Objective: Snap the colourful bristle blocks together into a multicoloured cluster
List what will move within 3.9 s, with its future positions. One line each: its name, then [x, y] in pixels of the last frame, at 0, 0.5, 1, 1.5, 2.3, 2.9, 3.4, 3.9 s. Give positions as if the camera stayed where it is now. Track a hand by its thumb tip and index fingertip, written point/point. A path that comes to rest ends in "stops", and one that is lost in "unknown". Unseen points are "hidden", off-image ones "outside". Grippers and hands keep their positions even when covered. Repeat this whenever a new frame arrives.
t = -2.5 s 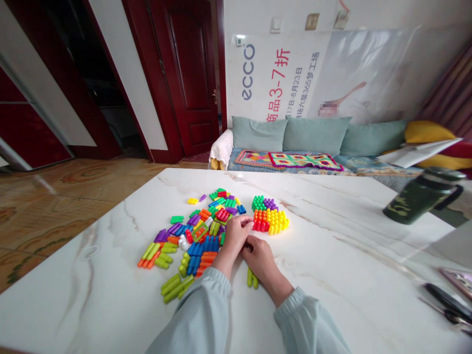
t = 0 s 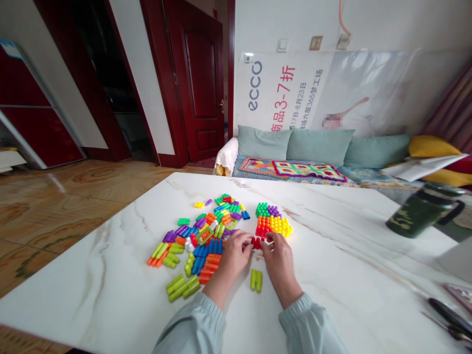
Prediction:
left hand: [249, 246]/[254, 236] [251, 246]/[256, 236] [249, 247]/[259, 231] [249, 247]/[256, 230] [250, 247]/[257, 230] [245, 239]/[252, 232] [248, 225]/[251, 225] [225, 207]/[233, 198]
right hand: [264, 241]/[265, 239] [264, 245]/[265, 246] [267, 241]/[267, 244] [264, 242]/[267, 249] [260, 244]/[259, 244] [257, 245]/[259, 253] stops

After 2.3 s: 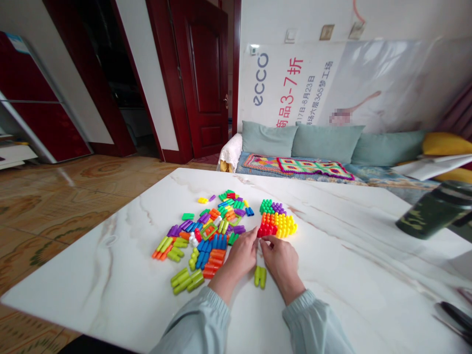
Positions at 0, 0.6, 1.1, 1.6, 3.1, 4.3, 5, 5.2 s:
red bristle block: [231, 197] [231, 197] [231, 197] [234, 197] [282, 227] [273, 236] [269, 239] [269, 239]
left hand: [254, 243]/[261, 227] [250, 236]/[256, 228] [253, 221]/[255, 221] [229, 203]/[237, 194] [253, 237]/[259, 225] [253, 235]/[256, 231] stops
right hand: [264, 241]/[263, 241] [262, 241]/[263, 249] [261, 241]/[261, 249] [261, 243]/[261, 248] [282, 229]/[283, 229] [280, 241]/[281, 242] [276, 243]/[276, 242] [277, 243]/[276, 239]

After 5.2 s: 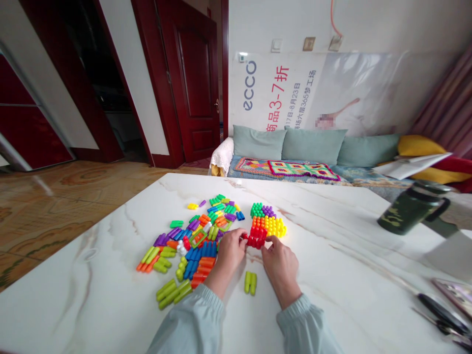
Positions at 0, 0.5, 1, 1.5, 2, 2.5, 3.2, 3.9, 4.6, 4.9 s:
lime green bristle block: [213, 233] [213, 233] [213, 233] [213, 233] [213, 233] [213, 233] [215, 236] [211, 237] [228, 240] [226, 247]
left hand: [244, 241]/[248, 235] [246, 241]/[249, 236] [247, 241]/[251, 235] [248, 240]/[251, 234] [248, 241]/[252, 234] [237, 236]/[241, 228] [214, 240]/[216, 232] [204, 225]/[207, 216] [221, 234]/[227, 233] [216, 231]/[223, 231]
right hand: [267, 247]/[267, 243] [267, 247]/[269, 250] [262, 246]/[264, 252] [265, 245]/[265, 251] [264, 245]/[264, 252] [244, 252]/[242, 258] stops

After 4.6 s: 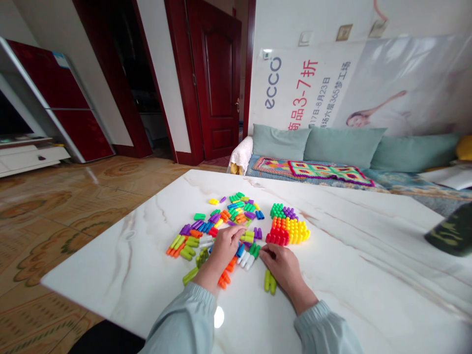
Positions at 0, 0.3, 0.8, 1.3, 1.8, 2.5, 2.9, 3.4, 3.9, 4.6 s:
lime green bristle block: [248, 237] [246, 243] [247, 244] [255, 248] [258, 249] [298, 246] [295, 245] stops
left hand: [242, 230]/[248, 231] [238, 227]/[244, 228] [247, 249]/[252, 242] [254, 251]/[256, 250] [258, 252]/[258, 250] [255, 246]/[257, 249] [255, 246]/[257, 249] [260, 246]/[262, 231] [265, 255]/[270, 231] [260, 249]/[268, 233]
right hand: [263, 252]/[262, 256] [263, 252]/[261, 255] [263, 253]/[261, 255] [260, 253]/[258, 244] [263, 255]/[258, 248] [305, 250]/[300, 244] [301, 247]/[299, 242] [305, 251]/[304, 243] [294, 246]/[292, 236] [284, 243]/[283, 243]

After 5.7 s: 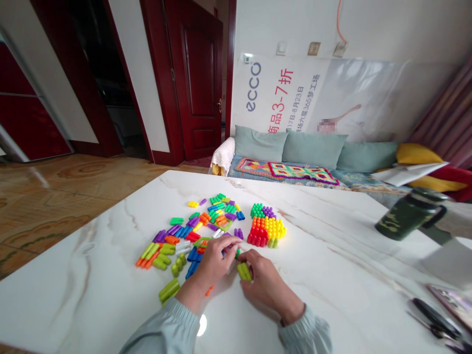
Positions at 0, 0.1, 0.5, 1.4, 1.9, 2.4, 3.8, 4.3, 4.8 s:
lime green bristle block: [244, 271] [245, 266] [249, 265] [246, 248] [286, 240] [281, 242] stops
lime green bristle block: [170, 291] [170, 291] [170, 291] [170, 291] [170, 291] [170, 291] hidden [231, 243] [234, 252]
lime green bristle block: [178, 265] [178, 265] [178, 265] [178, 265] [178, 265] [178, 265] [185, 246] [224, 229] [220, 237]
left hand: [236, 247]/[243, 244] [238, 250]/[246, 248] [244, 259]/[249, 255] [244, 254]/[245, 247] [243, 254]/[245, 253] [243, 253]/[246, 255] [193, 242]/[193, 239] [226, 226]/[226, 229] [233, 232]/[231, 229]
right hand: [249, 280]/[237, 264] [251, 276]/[239, 259] [249, 270]/[242, 259] [246, 251]/[250, 247] [290, 241]/[289, 238] [288, 243]/[285, 238] [241, 257]/[238, 260] [227, 261]/[229, 250] [240, 248]/[237, 248]

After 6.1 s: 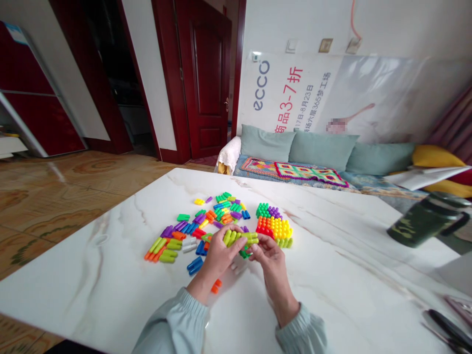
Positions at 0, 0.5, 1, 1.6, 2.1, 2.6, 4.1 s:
lime green bristle block: [251, 239] [276, 235] [293, 247] [288, 249] stops
lime green bristle block: [232, 237] [242, 246] [250, 261] [244, 253] [242, 242] [252, 252] [291, 249]
left hand: [246, 239]/[241, 235] [253, 247]/[254, 243] [245, 265]/[263, 259] [237, 258]/[252, 243] [250, 248]/[256, 231] [253, 264]/[261, 234] [249, 237]/[251, 240]
right hand: [253, 244]/[255, 238] [281, 237]/[285, 231] [295, 247]/[297, 244] [292, 251]/[294, 244] [292, 249]/[294, 241] [254, 260]/[250, 241] [297, 248]/[298, 247]

